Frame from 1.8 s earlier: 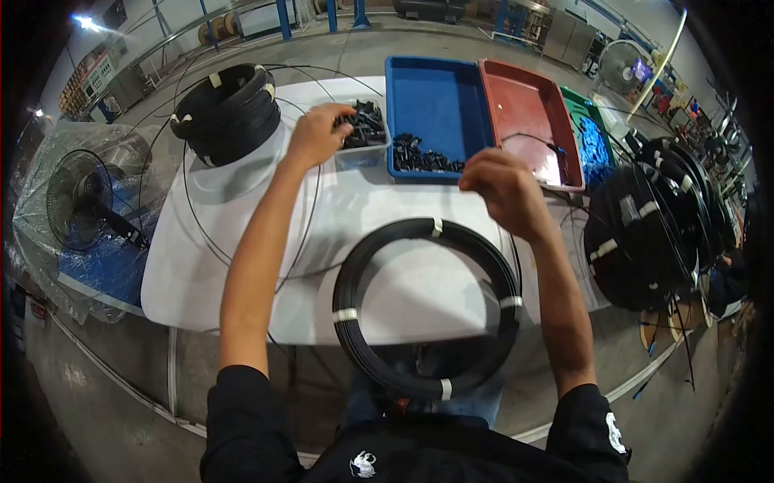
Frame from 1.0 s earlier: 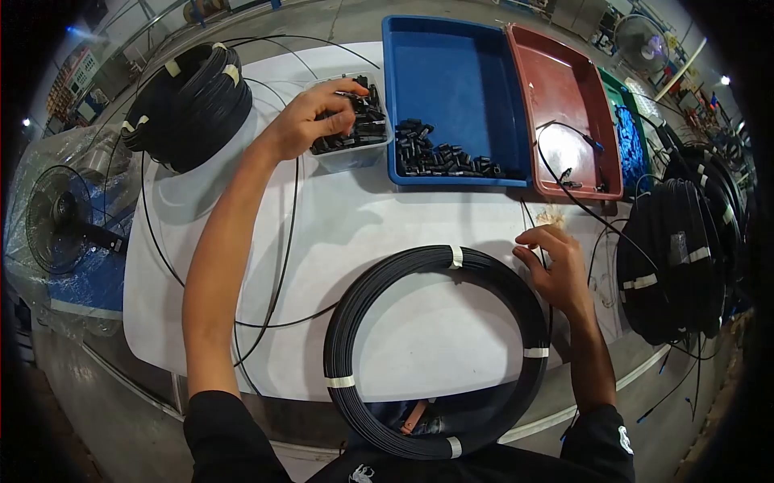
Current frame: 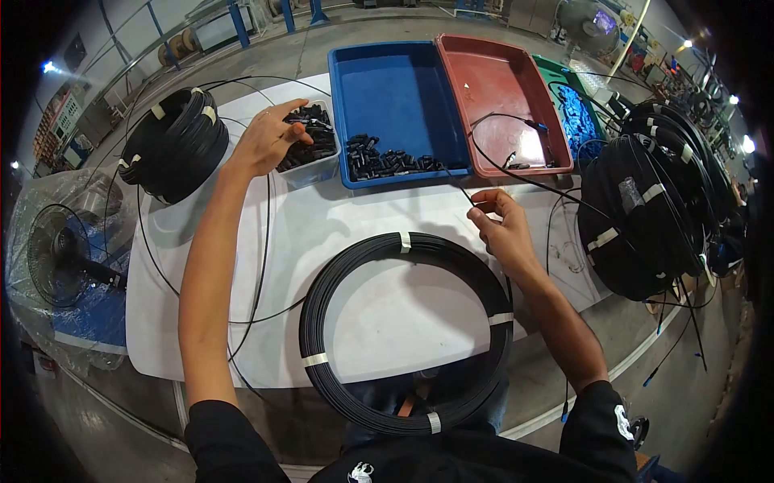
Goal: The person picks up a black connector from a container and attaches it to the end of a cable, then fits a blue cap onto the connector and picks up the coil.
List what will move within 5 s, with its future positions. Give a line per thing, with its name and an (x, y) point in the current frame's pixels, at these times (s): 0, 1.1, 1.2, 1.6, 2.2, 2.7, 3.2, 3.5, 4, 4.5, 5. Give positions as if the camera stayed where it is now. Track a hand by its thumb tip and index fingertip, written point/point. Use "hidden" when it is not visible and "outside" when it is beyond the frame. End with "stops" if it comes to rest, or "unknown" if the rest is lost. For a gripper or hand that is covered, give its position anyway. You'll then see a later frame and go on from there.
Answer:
free end of coiled black cable: (473, 204) (429, 207) (429, 208) (430, 190) (429, 203) (420, 196) (426, 203) (429, 193) (429, 198) stops
left hand: (304, 130)/(305, 138) (358, 167)/(364, 163) (349, 157)/(365, 154) (362, 149)/(379, 147) (396, 145)/(403, 134) (383, 196)/(375, 187) (374, 151)/(381, 145) (346, 162)/(351, 165) (337, 225)/(344, 227) stops
right hand: (469, 215)/(472, 203) (446, 220)/(443, 208) (440, 224)/(436, 207) (430, 191)/(431, 186) (430, 205)/(431, 195) (421, 199)/(421, 192) (428, 211)/(428, 201) (431, 196)/(428, 186) (387, 148)/(369, 142) (375, 159)/(364, 153) (388, 147)/(383, 140)

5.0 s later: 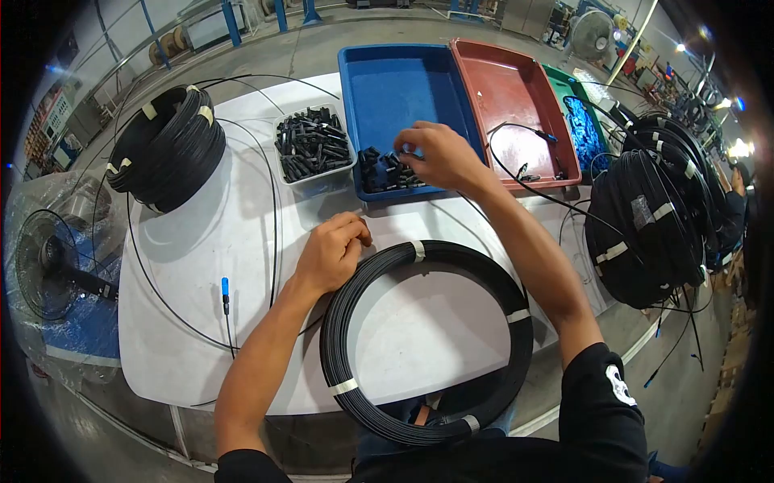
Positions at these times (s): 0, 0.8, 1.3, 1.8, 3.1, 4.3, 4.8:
free end of coiled black cable: (450, 216) (466, 213) (471, 207) (471, 208) (457, 208) (452, 216) (448, 221)
small black connector boot: hidden hidden hidden (397, 140) (398, 215) (423, 210) (424, 217)
left hand: (357, 241)/(364, 241) (362, 143)/(364, 140) (390, 159)/(392, 155) (394, 148)/(400, 137) (400, 222)/(397, 211) (421, 213)/(419, 205) (419, 222)/(421, 213)
right hand: (408, 157)/(402, 150) (473, 221)/(475, 211) (478, 223)/(481, 215) (477, 223)/(479, 215) (463, 216)/(464, 204) (457, 223)/(459, 217) (457, 228)/(460, 221)

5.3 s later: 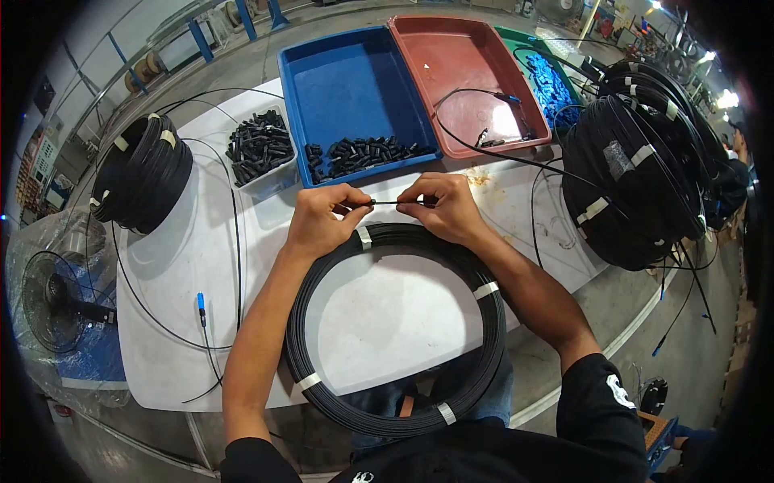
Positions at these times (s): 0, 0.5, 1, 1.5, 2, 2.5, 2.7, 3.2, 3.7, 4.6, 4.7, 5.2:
small black connector boot: (369, 203) (371, 205) (372, 204) (377, 209) (383, 206) (387, 208) (389, 207) hidden hidden hidden hidden hidden
slim black connector body: (481, 138) (481, 138) (481, 138) (481, 138) (481, 138) (481, 138) (481, 138) (481, 138) (481, 138) (497, 105) (500, 91) (438, 91)
left hand: (367, 209)/(366, 201) (368, 208)/(368, 203) (369, 209)/(367, 203) (374, 213)/(375, 205) (370, 210)/(376, 188) (375, 211)/(381, 190) (375, 211)/(380, 189) (370, 211)/(369, 196) (469, 108)/(469, 102) (505, 101)/(503, 98) (503, 84)/(507, 82) (433, 86)/(437, 66)
right hand: (401, 206)/(402, 199) (402, 210)/(402, 204) (405, 209)/(405, 203) (401, 212)/(402, 205) (402, 211)/(403, 206) (399, 213)/(402, 204) (393, 210)/(389, 195) (393, 214)/(383, 205) (397, 209)/(385, 202) stops

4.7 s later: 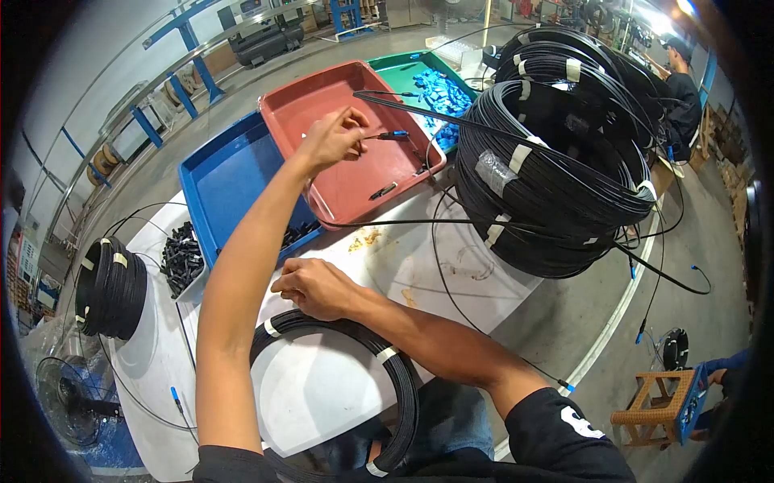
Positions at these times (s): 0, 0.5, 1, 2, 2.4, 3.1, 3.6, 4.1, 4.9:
slim black connector body: (358, 144) (277, 183) (245, 271) (265, 287) (260, 290) (262, 286) (262, 289) (263, 288) (265, 297)
left hand: (359, 135)/(366, 129) (270, 182)/(273, 158) (244, 277)/(242, 260) (262, 294)/(260, 279) (260, 295)/(258, 283) (265, 295)/(258, 281) (265, 296)/(255, 288) (270, 296)/(250, 287) (271, 300)/(257, 296)
right hand: (289, 293)/(278, 291) (286, 295)/(277, 288) (289, 289)/(283, 280) (286, 283)/(286, 276) (287, 282)/(286, 274) (288, 281)/(287, 274) (287, 285)/(285, 277) (288, 286)/(287, 276) (289, 295)/(290, 290)

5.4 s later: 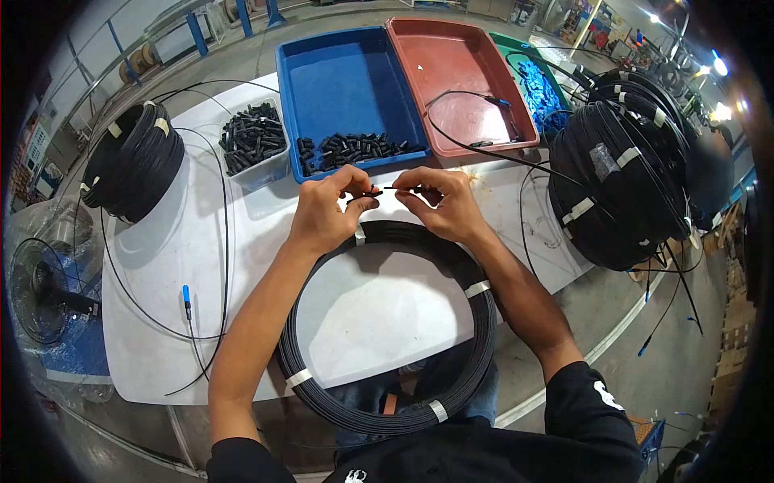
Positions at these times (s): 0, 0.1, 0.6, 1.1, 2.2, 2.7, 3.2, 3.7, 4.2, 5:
free end of coiled black cable: (394, 188) (395, 189) (425, 168) (396, 179) (397, 188) (400, 190) (400, 192) (402, 196) (405, 202) (407, 202)
left hand: (373, 202)/(365, 187) (371, 200)/(367, 186) (367, 191)/(368, 176) (368, 190)/(366, 165) (372, 192)/(370, 175) (375, 194)/(373, 179) (381, 200)/(378, 183) (381, 203)/(382, 187) (386, 209)/(379, 195) (389, 209)/(382, 200)
right hand: (402, 197)/(399, 186) (401, 197)/(400, 184) (428, 159)/(443, 138) (404, 186)/(397, 175) (401, 193)/(400, 184) (400, 195)/(405, 186) (400, 194)/(404, 188) (400, 197)/(403, 190) (402, 205)/(399, 192) (406, 207)/(402, 193)

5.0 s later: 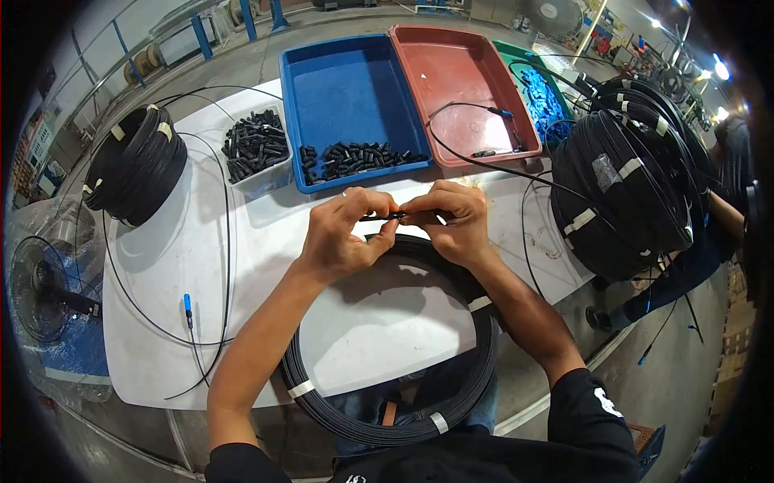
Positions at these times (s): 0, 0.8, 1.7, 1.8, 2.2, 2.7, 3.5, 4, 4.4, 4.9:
free end of coiled black cable: (409, 214) (403, 198) (412, 208) (415, 209) (414, 205) (409, 214) (410, 206) (392, 202) (386, 192) (385, 202)
small black connector boot: hidden (427, 199) (404, 208) (405, 210) (402, 205) (399, 214) (400, 205) (381, 202) (379, 191) (376, 201)
slim black connector body: (382, 217) (368, 200) (381, 212) (384, 215) (379, 203) (387, 216) (388, 208) (369, 205) (363, 195) hidden
left hand: (391, 221)/(384, 212) (379, 208)/(363, 198) (391, 212)/(376, 199) (391, 217)/(382, 207) (383, 205)/(376, 190) (387, 217)/(370, 197) (385, 202)/(360, 182) (369, 205)/(357, 200) (360, 192)/(340, 176) (366, 205)/(346, 187)
right hand: (408, 219)/(404, 205) (408, 220)/(404, 192) (414, 207)/(410, 203) (414, 210)/(412, 205) (407, 208)/(406, 202) (417, 216)/(408, 213) (412, 203)/(412, 202) (394, 200)/(387, 193) (384, 200)/(380, 187) (395, 202)/(383, 200)

